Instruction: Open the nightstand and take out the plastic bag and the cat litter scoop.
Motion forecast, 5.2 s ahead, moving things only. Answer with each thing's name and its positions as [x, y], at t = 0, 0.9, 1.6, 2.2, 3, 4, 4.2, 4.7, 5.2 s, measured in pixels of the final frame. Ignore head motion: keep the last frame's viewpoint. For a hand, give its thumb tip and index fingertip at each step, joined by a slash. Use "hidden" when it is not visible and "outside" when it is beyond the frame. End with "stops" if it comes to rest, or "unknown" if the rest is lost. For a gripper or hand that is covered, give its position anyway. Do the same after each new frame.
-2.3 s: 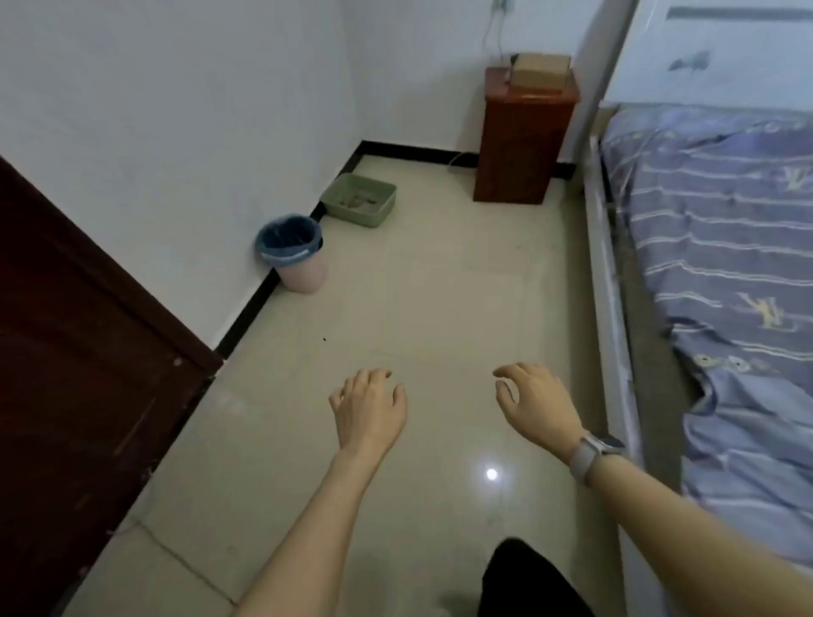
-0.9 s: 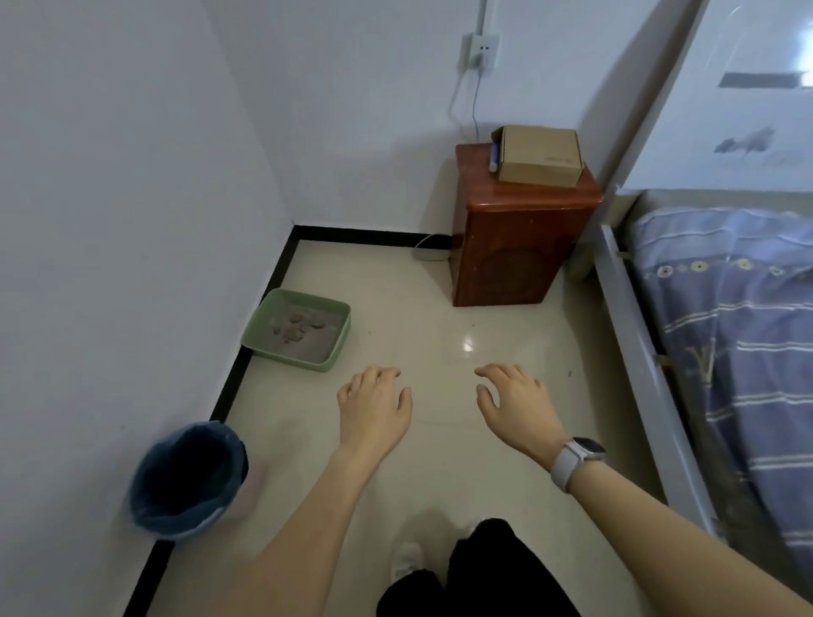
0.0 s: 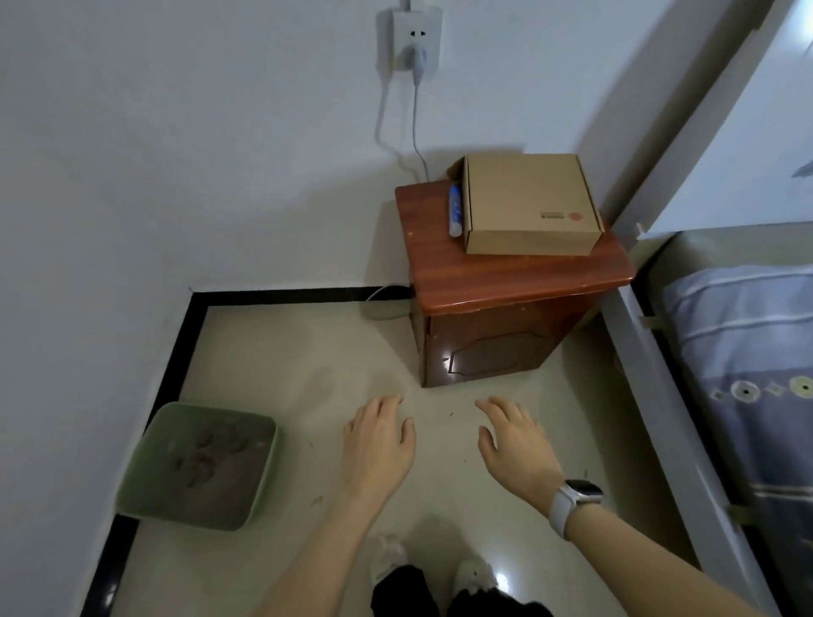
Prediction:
red-brown wooden nightstand door: [493, 352] [510, 328] [514, 353] [533, 378] [600, 406] [567, 372] stops
left hand: [407, 413]/[400, 388] [439, 341]/[429, 319] [455, 369]/[447, 360] [501, 387]/[508, 360] [623, 412]/[652, 392] [474, 379]/[475, 364] [463, 370]/[463, 347] [457, 362]/[454, 359] [470, 340]/[453, 321]
right hand: [480, 421]/[475, 390] [472, 350]/[471, 323] [476, 359]/[471, 342] [510, 413]/[508, 407] [641, 481]/[665, 450] [517, 401]/[517, 382] [493, 385]/[493, 370] [483, 371]/[482, 355] [477, 370]/[480, 353]

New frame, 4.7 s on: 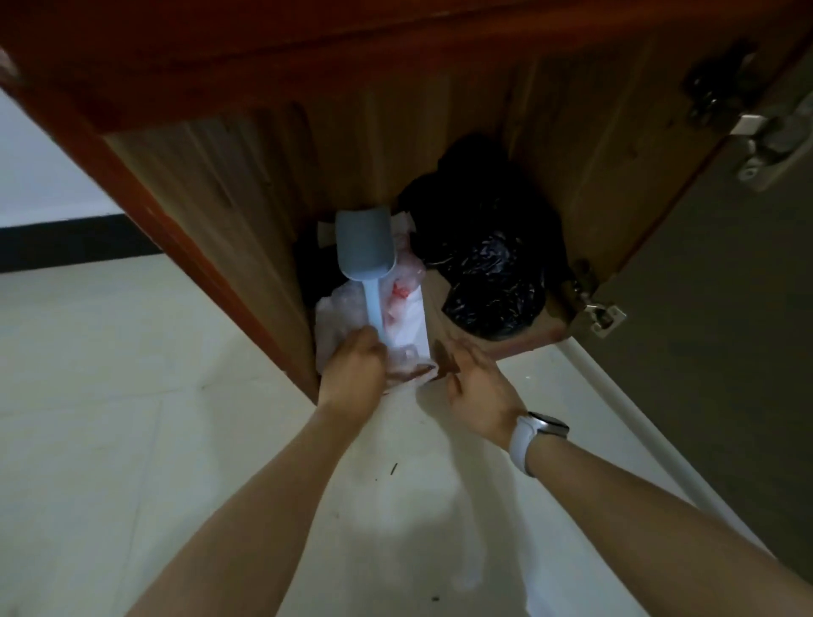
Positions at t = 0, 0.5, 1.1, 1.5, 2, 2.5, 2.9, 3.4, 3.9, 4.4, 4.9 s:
red-brown wooden nightstand door: [724, 331] [724, 331] [724, 331] [724, 331] outside outside [614, 348] [521, 283] [520, 272] [496, 277] [496, 277]
light blue litter scoop: [367, 261] [359, 256] [393, 293] [530, 329] outside outside [263, 202] outside outside outside outside
clear plastic bag with red print: [387, 318] [390, 320] [425, 385] hidden hidden hidden hidden hidden hidden hidden hidden
left hand: [388, 357]/[384, 351] [412, 298]/[367, 260] [389, 370]/[393, 319] [498, 411]/[483, 339] [717, 457]/[726, 308] [516, 446]/[535, 260] [206, 461]/[198, 289] outside outside outside unknown
right hand: [450, 371]/[447, 333] [438, 371]/[440, 331] [467, 400]/[458, 356] [728, 452]/[675, 398] unknown

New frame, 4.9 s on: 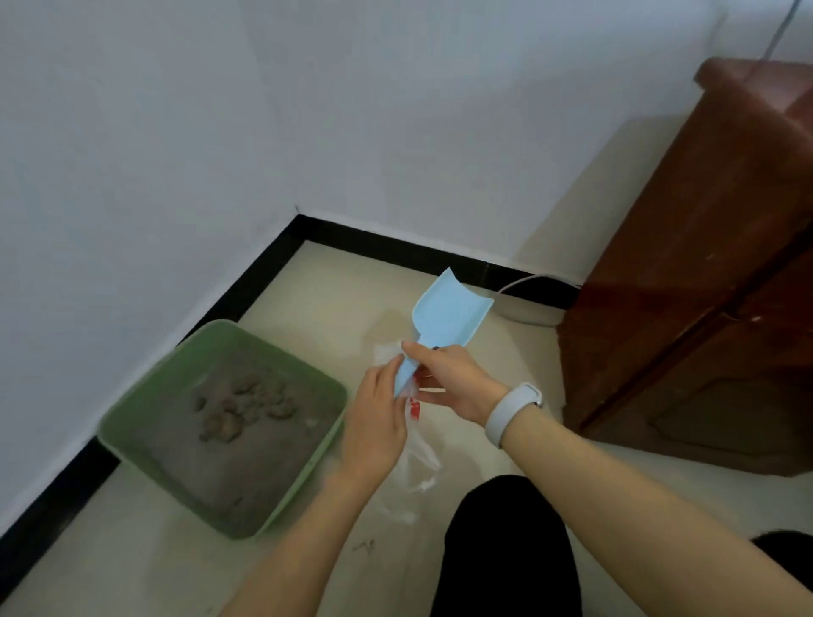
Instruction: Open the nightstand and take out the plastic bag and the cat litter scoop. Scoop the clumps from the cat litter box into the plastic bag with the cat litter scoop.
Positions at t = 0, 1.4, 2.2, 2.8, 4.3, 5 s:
light blue litter scoop: [443, 321] [348, 352] [350, 364] stops
clear plastic bag with red print: [409, 439] [262, 497] [147, 495] [122, 601] [192, 524] [301, 486]
left hand: [408, 387]/[401, 351] [213, 490]/[220, 498] [85, 527]/[87, 524] [130, 584]/[118, 588] [113, 583]/[149, 557] [291, 530]/[271, 494]
right hand: [401, 348]/[402, 360] [357, 374]/[363, 379] [159, 485]/[143, 485] [151, 563]/[137, 551] [229, 432]/[226, 447] [315, 412]/[316, 423]

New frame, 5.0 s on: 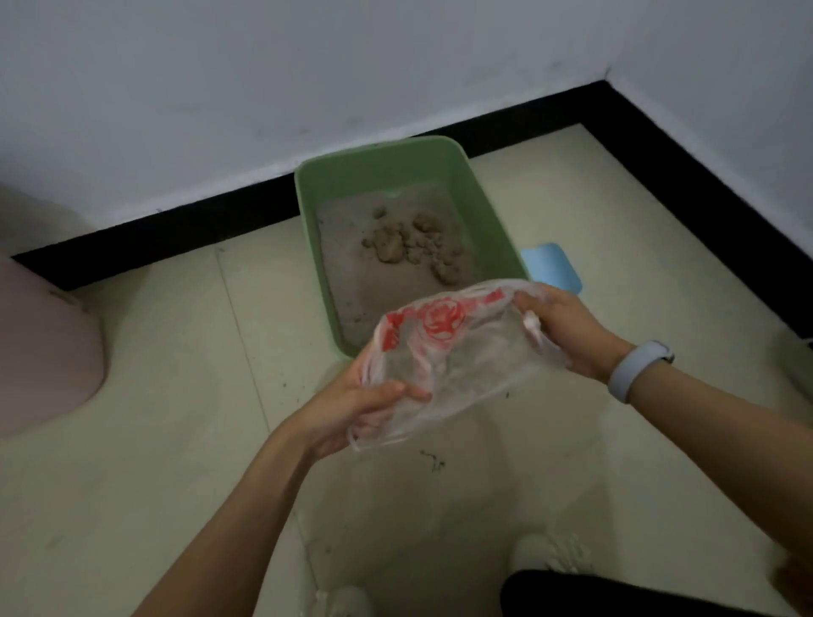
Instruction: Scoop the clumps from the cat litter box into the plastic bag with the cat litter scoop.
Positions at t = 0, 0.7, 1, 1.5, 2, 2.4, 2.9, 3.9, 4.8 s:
light blue litter scoop: [551, 271] [551, 271] [551, 271] [551, 271] [551, 271] [556, 266] [582, 252] [483, 254] [427, 228]
clear plastic bag with red print: [451, 356] [467, 422] [453, 421] [373, 467] [346, 461] [343, 443] stops
bunch of large litter clumps: [404, 244] [404, 244] [404, 244] [404, 244] [404, 244] [404, 244] [404, 244] [404, 244] [376, 237]
left hand: [412, 390]/[413, 336] [432, 411]/[429, 405] [429, 447]/[429, 408] [339, 535]/[332, 438] [312, 437]/[312, 418] [450, 336]/[445, 321] [458, 344]/[452, 332] [350, 303]/[313, 273] [347, 293]/[309, 261]
right hand: [512, 293]/[503, 307] [507, 401]/[496, 397] [487, 436]/[478, 432] [435, 494]/[380, 447] [392, 445]/[375, 433] [542, 300]/[543, 287] [594, 304]/[597, 303] [521, 252]/[517, 253] [480, 207]/[466, 201]

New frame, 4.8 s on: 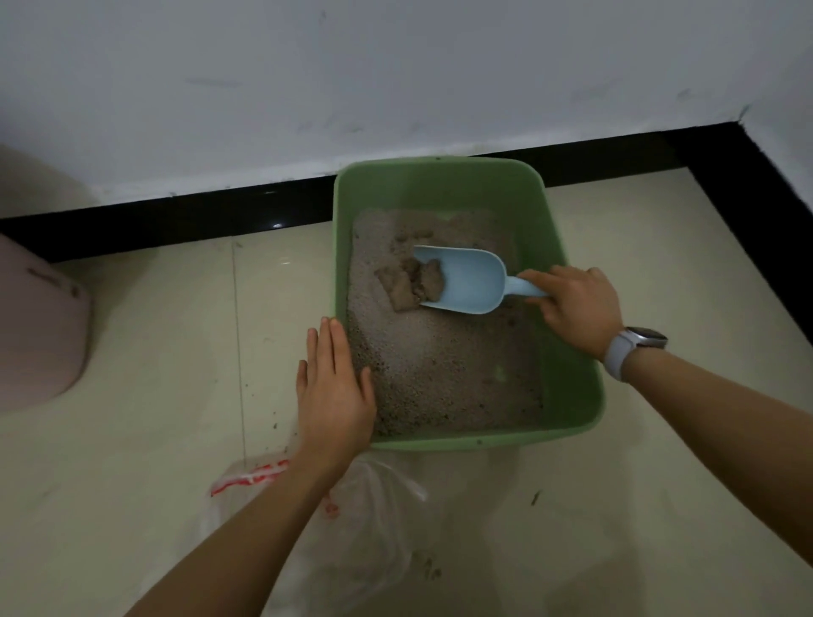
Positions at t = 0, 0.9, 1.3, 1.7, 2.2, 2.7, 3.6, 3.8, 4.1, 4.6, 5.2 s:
light blue litter scoop: [467, 281] [420, 304] [424, 315] [422, 308] [419, 288] [416, 289] [405, 308] [363, 349] [314, 459] [354, 525] [353, 487]
clear plastic bag with red print: [330, 528] [330, 528] [330, 528] [330, 528] [330, 528] [330, 528] [330, 528] [330, 528] [330, 528] [312, 541] [334, 534]
bunch of large litter clumps: [410, 282] [378, 313] [378, 317] [374, 307] [376, 287] [384, 288] [384, 315] [339, 357] [292, 465] [343, 528] [317, 525]
left hand: [364, 361]/[329, 317] [364, 359]/[331, 319] [366, 357]/[329, 318] [365, 358]/[328, 315] [365, 358]/[328, 316] [363, 359]/[328, 317] [238, 429]/[226, 404] [205, 475]/[172, 459] [214, 529]/[191, 510] [199, 544]/[208, 544] [202, 510]/[203, 494]
right hand: [535, 290]/[520, 275] [475, 297]/[456, 279] [479, 321]/[468, 301] [478, 318]/[466, 305] [476, 307]/[464, 294] [472, 312]/[460, 298] [477, 339]/[461, 317] [441, 377]/[423, 356] [399, 482]/[383, 453] [413, 541]/[397, 505] [441, 476]/[402, 464]

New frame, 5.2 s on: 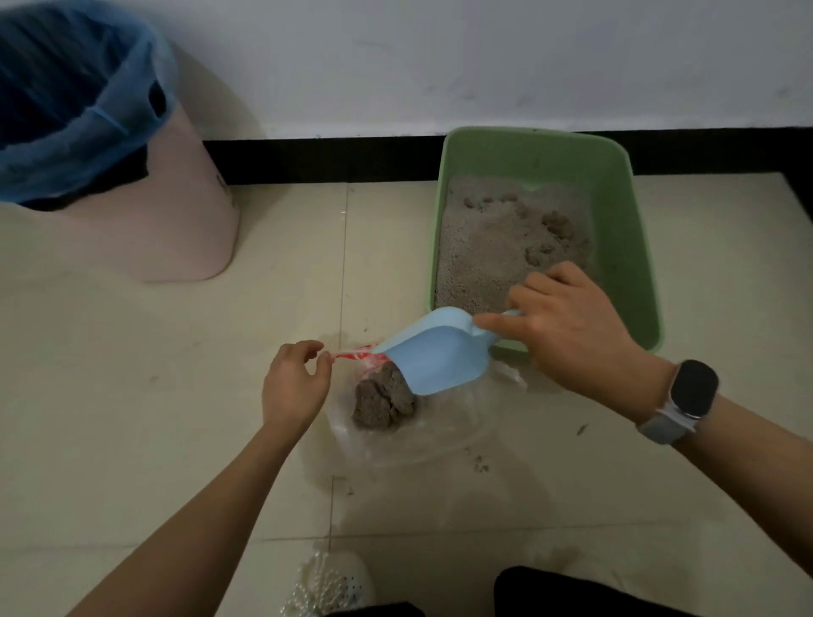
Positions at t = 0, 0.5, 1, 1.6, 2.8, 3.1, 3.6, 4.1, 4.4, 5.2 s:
light blue litter scoop: [441, 350] [593, 257] [583, 259] [584, 206] [557, 190] [548, 198] [573, 226] [535, 194] [509, 185] [492, 174]
clear plastic bag with red print: [409, 405] [432, 397] stops
bunch of small litter clumps: [554, 229] [554, 229] [554, 229] [566, 193] [541, 184] [530, 200] [560, 231] [519, 196] [496, 181] [483, 170]
left hand: [323, 350]/[322, 345] [454, 274]/[434, 242] [469, 276]/[432, 236] [466, 256]/[435, 224] [471, 248]/[436, 216] [470, 247]/[436, 216] [467, 251]/[436, 216] [465, 250]/[437, 214] [465, 249]/[434, 213] [458, 247]/[435, 215]
right hand: [527, 318]/[491, 319] [625, 281]/[629, 275] [601, 276]/[604, 286] [593, 226]/[598, 233] [561, 238]/[570, 235] [564, 242]/[572, 238] [594, 260]/[604, 256] [552, 222]/[562, 216] [519, 217]/[525, 216] [501, 220]/[508, 218]

